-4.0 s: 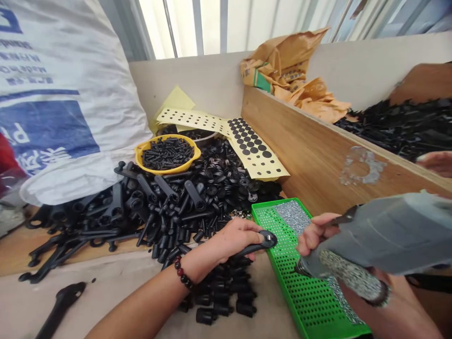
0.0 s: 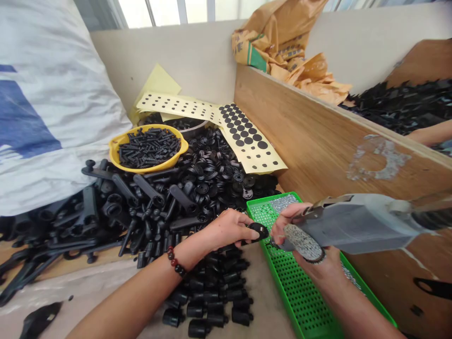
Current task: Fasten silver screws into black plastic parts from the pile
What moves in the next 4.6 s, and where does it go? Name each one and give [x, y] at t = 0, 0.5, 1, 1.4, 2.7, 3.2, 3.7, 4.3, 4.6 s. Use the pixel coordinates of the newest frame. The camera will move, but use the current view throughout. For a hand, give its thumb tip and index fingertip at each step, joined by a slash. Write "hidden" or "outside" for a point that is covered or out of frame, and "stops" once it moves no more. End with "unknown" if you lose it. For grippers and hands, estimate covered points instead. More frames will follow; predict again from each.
grey electric screwdriver: [357, 227] [369, 241] [329, 227] [318, 222] hidden hidden [310, 278] stops
black plastic arm: [254, 231] [254, 234] [253, 236] [254, 235] outside outside stops
left hand: [259, 237]/[259, 239] [259, 244]/[259, 242] [260, 246]/[254, 246] [261, 246]/[253, 245] [59, 338]/[71, 316] [173, 265]/[178, 261] [223, 247]/[227, 251] [224, 240]/[226, 242] [219, 231]/[226, 227]
right hand: [299, 224]/[288, 216] [360, 224]/[330, 215] [320, 201]/[297, 204] [300, 207]/[281, 199] unknown

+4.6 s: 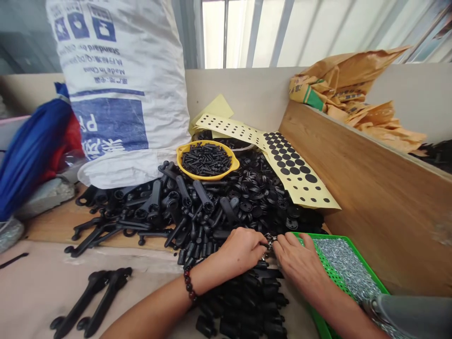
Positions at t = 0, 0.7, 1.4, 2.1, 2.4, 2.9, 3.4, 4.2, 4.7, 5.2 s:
small silver metal strip: hidden hidden hidden hidden hidden [281, 244] [284, 237] [280, 234] [271, 247] [259, 263]
round black plastic cap: hidden hidden hidden hidden hidden hidden hidden hidden [262, 240] [246, 266]
left hand: [260, 248]/[267, 246] [263, 250]/[267, 256] [279, 260]/[274, 259] [262, 260]/[260, 265] [259, 258]/[261, 258] [261, 251]/[259, 256] [261, 234]/[262, 233] [258, 226]/[259, 229] [268, 247]/[268, 234] [247, 265]/[254, 255]
right hand: [281, 251]/[278, 255] [291, 261]/[280, 257] [283, 251]/[280, 255] [279, 264]/[276, 272] [281, 267]/[273, 271] [294, 251]/[290, 264] [302, 248]/[301, 258] [293, 241]/[286, 248] [288, 253]/[274, 254] [285, 279]/[270, 272]

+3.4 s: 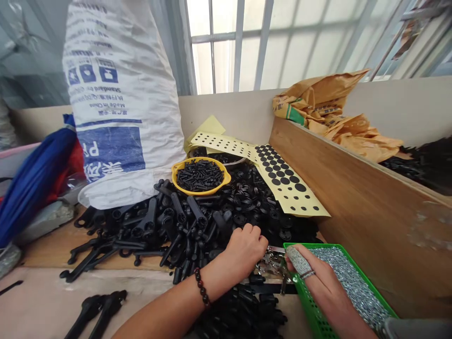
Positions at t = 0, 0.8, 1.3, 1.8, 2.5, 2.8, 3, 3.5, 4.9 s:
small silver metal strip: [277, 250] [272, 247] [261, 261] [251, 278] [251, 287] [250, 286] [250, 285] hidden [255, 320]
round black plastic cap: hidden hidden [253, 253] [236, 281] [235, 286] [239, 288] [239, 293] [242, 292] [260, 321]
left hand: [257, 248]/[258, 247] [253, 240]/[254, 242] [258, 261]/[260, 247] [236, 279]/[245, 270] [241, 300]/[240, 271] [249, 304]/[241, 278] [247, 302]/[245, 284] [245, 306]/[250, 283] [264, 335]/[263, 312]
right hand: [294, 261]/[293, 271] [283, 253]/[279, 261] [276, 266]/[264, 267] [277, 294]/[263, 287] [274, 301]/[262, 290] [274, 301]/[260, 293] [277, 301]/[259, 298] [264, 299]/[253, 303] [290, 333]/[263, 313]

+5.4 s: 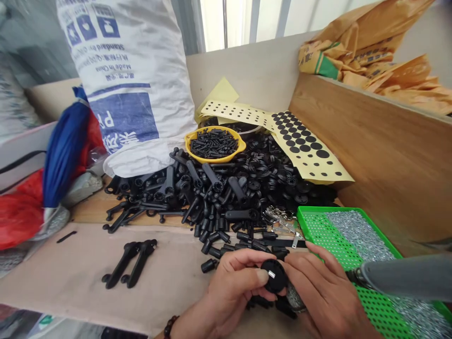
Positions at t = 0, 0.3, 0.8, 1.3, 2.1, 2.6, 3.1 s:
small silver metal strip: [272, 274] [274, 295] outside outside outside outside hidden
round black plastic cap: [273, 276] [276, 298] outside outside outside outside outside
left hand: [275, 277]/[277, 262] [280, 305]/[275, 281] outside/[293, 335] outside/[299, 338] outside/[296, 335] outside outside
right hand: [302, 284]/[275, 268] [309, 313]/[278, 293] outside outside outside outside outside

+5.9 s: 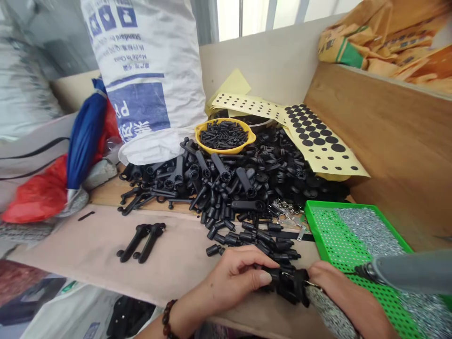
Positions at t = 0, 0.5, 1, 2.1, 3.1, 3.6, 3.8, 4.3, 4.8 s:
black plastic arm: [246, 204] [246, 204] [246, 204] [246, 204] [246, 204] [243, 194] [242, 189] [264, 213] [285, 227]
small silver metal strip: [310, 283] [306, 282] hidden hidden hidden hidden hidden hidden [292, 229]
round black plastic cap: [302, 286] [298, 286] [306, 274] [307, 261] [304, 256] [302, 245] [302, 235] [292, 217] [305, 225]
short black plastic cylinder: [277, 277] [285, 281] [289, 269] [292, 255] [293, 248] [288, 240] [289, 229] [283, 210] hidden
left hand: [278, 278]/[282, 273] [286, 277]/[293, 278] [290, 273]/[294, 264] [293, 273]/[298, 271] [286, 259]/[297, 257] [270, 225]/[274, 219] [244, 206]/[249, 206] [264, 220]/[280, 208] [283, 235]/[296, 211]
right hand: [322, 302]/[308, 307] [308, 289]/[304, 306] [302, 274]/[307, 297] [312, 259]/[315, 288] [302, 248]/[314, 275] [307, 236]/[315, 267] [302, 227]/[312, 256] [299, 224]/[297, 238] [300, 224]/[311, 242]

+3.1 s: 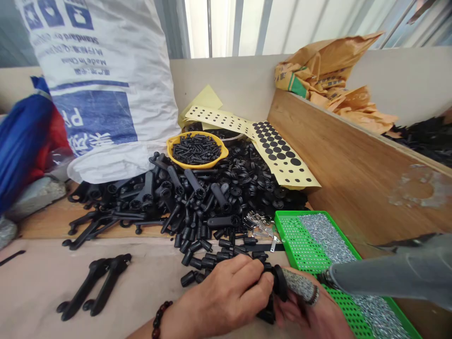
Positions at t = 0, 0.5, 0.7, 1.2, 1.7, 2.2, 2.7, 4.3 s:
grey electric screwdriver: [395, 276] [395, 276] [395, 276] [395, 276] [395, 276] [395, 276] [395, 276] outside
black plastic arm: [222, 221] [220, 211] [219, 207] [241, 233] [260, 248] [262, 250] [261, 252] [274, 232]
small silver metal strip: hidden hidden hidden hidden [267, 250] hidden hidden [290, 225]
round black plastic cap: [280, 282] [277, 265] [276, 255] [267, 239] [278, 243] [275, 246] [269, 249] hidden
short black plastic cylinder: [269, 273] [264, 262] [264, 250] [258, 231] hidden hidden hidden hidden
left hand: [264, 289]/[274, 284] [247, 249]/[251, 241] [221, 226]/[226, 226] [241, 243]/[255, 228] [260, 260]/[269, 232] [260, 263]/[277, 261] [264, 263]/[269, 263] [288, 226]/[289, 231]
right hand: [278, 273]/[290, 299] [281, 257]/[290, 287] [276, 249]/[287, 277] [273, 247]/[273, 261] [274, 243]/[284, 260] [275, 242]/[282, 267] [268, 248]/[277, 275] [360, 220]/[356, 202]

